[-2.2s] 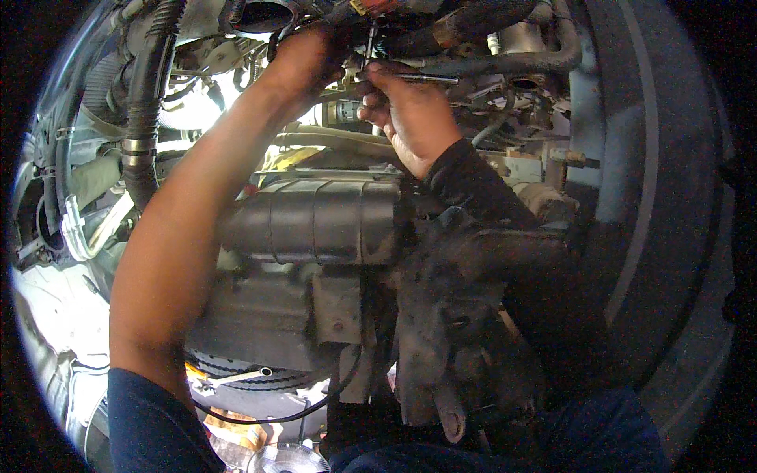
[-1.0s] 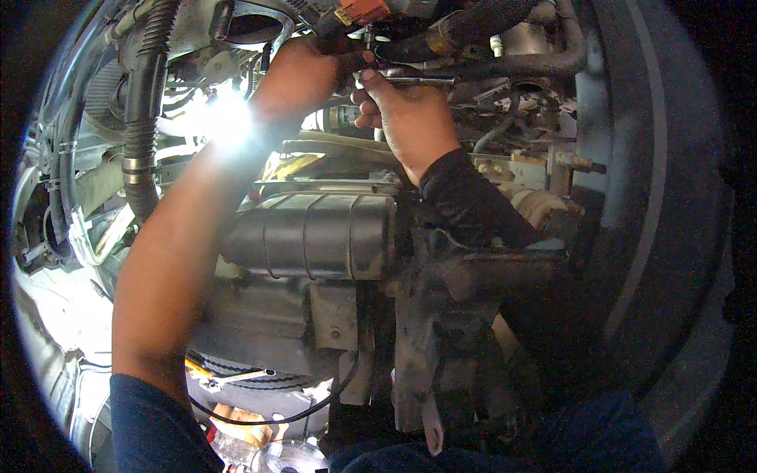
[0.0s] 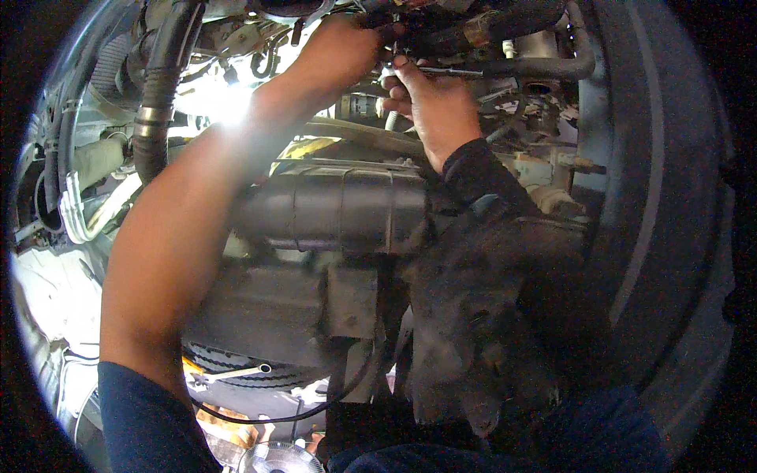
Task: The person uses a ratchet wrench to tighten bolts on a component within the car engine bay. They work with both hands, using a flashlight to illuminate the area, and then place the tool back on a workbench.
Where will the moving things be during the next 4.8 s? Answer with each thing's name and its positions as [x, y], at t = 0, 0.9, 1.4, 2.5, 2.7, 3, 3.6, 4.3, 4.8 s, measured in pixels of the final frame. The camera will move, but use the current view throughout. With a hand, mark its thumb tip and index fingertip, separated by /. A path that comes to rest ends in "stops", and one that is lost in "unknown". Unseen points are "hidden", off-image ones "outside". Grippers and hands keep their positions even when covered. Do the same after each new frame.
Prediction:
chrome ratchet wrench with socket extension: [423, 70] [425, 70] [436, 65] [432, 67] [439, 67] [437, 68] [425, 67] [425, 75] [425, 69]
left hand: [397, 36]/[396, 36] [399, 31]/[397, 36] [401, 23]/[403, 20] [412, 31]/[393, 34] [409, 33]/[394, 38] [404, 33]/[387, 37] [406, 30]/[389, 36] [400, 31]/[393, 33] [397, 29]/[401, 30]
right hand: [398, 60]/[387, 80] [415, 62]/[407, 66] [408, 68]/[411, 72] [431, 63]/[432, 65] [425, 65]/[424, 66] [420, 66]/[415, 67] [404, 76]/[409, 72] [432, 62]/[418, 65] [436, 62]/[426, 64]

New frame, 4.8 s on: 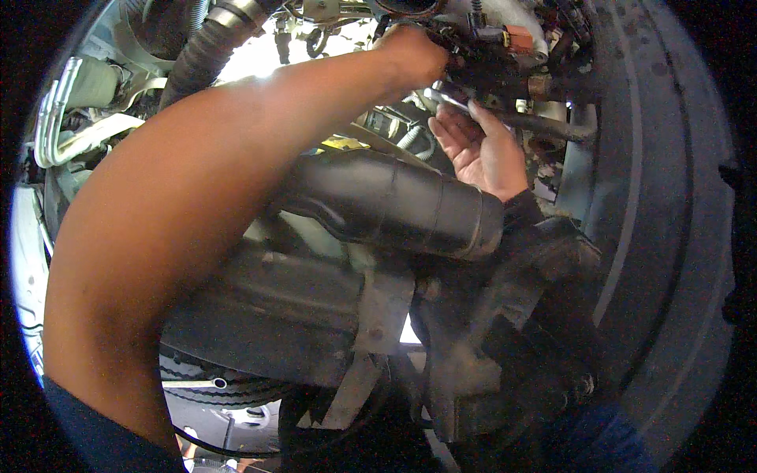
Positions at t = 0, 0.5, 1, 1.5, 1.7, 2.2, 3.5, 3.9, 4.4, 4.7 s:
left hand: [441, 60]/[439, 62] [449, 59]/[437, 58] [451, 61]/[438, 60] [446, 59]/[433, 64] [445, 63]/[431, 65] [442, 52]/[433, 59] [441, 80]/[418, 82] [436, 89]/[432, 88] [440, 77]/[425, 86] [442, 86]/[425, 82]
right hand: [472, 100]/[459, 99] [473, 99]/[456, 97] [480, 105]/[457, 97] [480, 103]/[458, 95] [469, 99]/[449, 93] [458, 89]/[442, 91] [482, 112]/[462, 110] [501, 104]/[485, 114] [468, 136]/[465, 119] [486, 112]/[478, 134]

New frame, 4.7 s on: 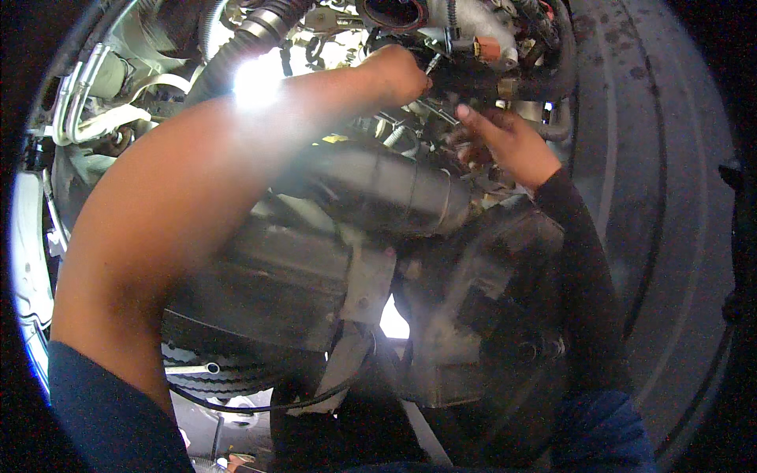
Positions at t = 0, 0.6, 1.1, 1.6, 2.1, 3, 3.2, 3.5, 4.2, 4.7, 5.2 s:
chrome ratchet wrench with socket extension: [436, 112] [433, 106] [440, 112] [435, 105] [428, 98] [442, 106] [437, 106] [446, 118] [432, 112] stops
left hand: [425, 90]/[410, 86] [427, 88]/[419, 90] [416, 91]/[418, 94] [426, 89]/[412, 94] [425, 86]/[412, 85] [419, 110]/[403, 105] [427, 112]/[417, 96] [417, 105]/[412, 102] [419, 87]/[401, 94] [423, 89]/[415, 92] [418, 87]/[412, 91]
right hand: [462, 114]/[456, 133] [451, 112]/[446, 137] [451, 127]/[456, 139] [451, 109]/[453, 136] [442, 107]/[452, 128] [475, 115]/[470, 116] [467, 118]/[463, 130] [478, 117]/[486, 108] [448, 98]/[442, 81] [442, 81]/[441, 65] [448, 83]/[448, 69]

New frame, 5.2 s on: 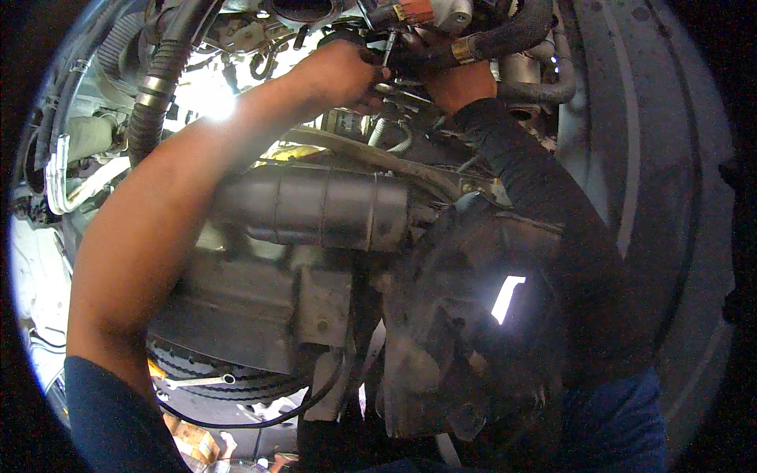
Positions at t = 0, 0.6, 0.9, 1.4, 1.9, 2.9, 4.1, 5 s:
chrome ratchet wrench with socket extension: [408, 93] [403, 99] [388, 97] [382, 94] [384, 91] [395, 92] [400, 91] [419, 92]
left hand: [387, 73]/[386, 79] [385, 76]/[390, 83] [381, 66]/[386, 75] [363, 58]/[375, 67] [367, 62]/[376, 70] [378, 103]/[358, 94] [388, 68]/[371, 69] [390, 69]/[377, 65]
right hand: [426, 61]/[424, 46] [424, 67]/[426, 61] [418, 70]/[422, 72] [408, 74]/[414, 73] [411, 70]/[413, 68] [421, 64]/[418, 61] [413, 111]/[429, 96] [430, 107]/[448, 119]

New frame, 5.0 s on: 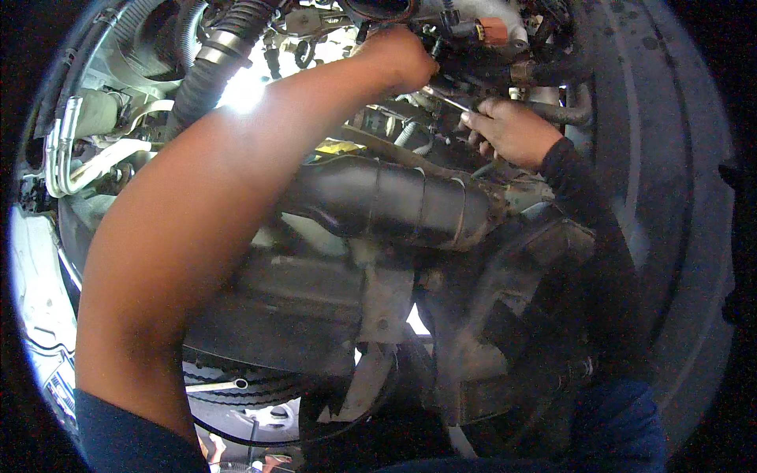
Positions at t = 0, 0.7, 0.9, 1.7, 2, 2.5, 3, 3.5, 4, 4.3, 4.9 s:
chrome ratchet wrench with socket extension: [450, 101] [437, 92] [442, 98] [435, 102] [443, 106] [449, 87] [444, 99] [449, 103] [451, 108] [448, 102] [439, 105]
left hand: [425, 74]/[409, 69] [437, 73]/[414, 76] [437, 70]/[413, 74] [434, 70]/[407, 64] [442, 61]/[418, 58] [440, 67]/[424, 64] [446, 64]/[421, 59] [436, 62]/[424, 60] [434, 72]/[412, 66] [442, 73]/[417, 64] [444, 69]/[424, 62]
right hand: [462, 116]/[474, 128] [441, 106]/[460, 100] [435, 101]/[450, 106] [439, 102]/[442, 134] [445, 97]/[442, 129] [430, 87]/[429, 123] [449, 103]/[446, 123] [461, 105]/[454, 123] [457, 100]/[450, 121] [443, 107]/[449, 127] [449, 106]/[458, 134]

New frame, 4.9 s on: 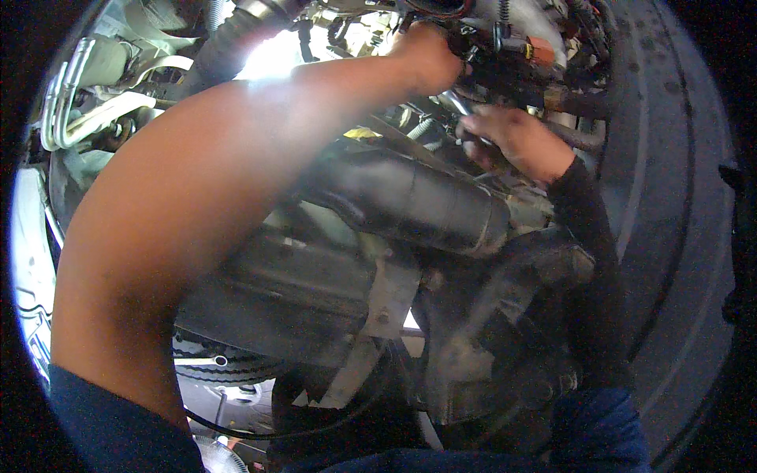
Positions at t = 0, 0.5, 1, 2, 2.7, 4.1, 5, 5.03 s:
chrome ratchet wrench with socket extension: [460, 106] [474, 90] [476, 109] [474, 105] [467, 100] [477, 108] [477, 93] [474, 90]
left hand: [471, 72]/[451, 61] [461, 68]/[444, 53] [451, 74]/[446, 67] [457, 68]/[451, 58] [463, 74]/[455, 59] [460, 62]/[444, 61] [482, 70]/[451, 57] [482, 68]/[451, 57]
right hand: [473, 111]/[475, 138] [469, 88]/[457, 116] [493, 112]/[479, 112] [488, 112]/[475, 125] [476, 109]/[471, 127] [468, 112]/[472, 132] [480, 122]/[477, 127] [482, 116]/[479, 120]

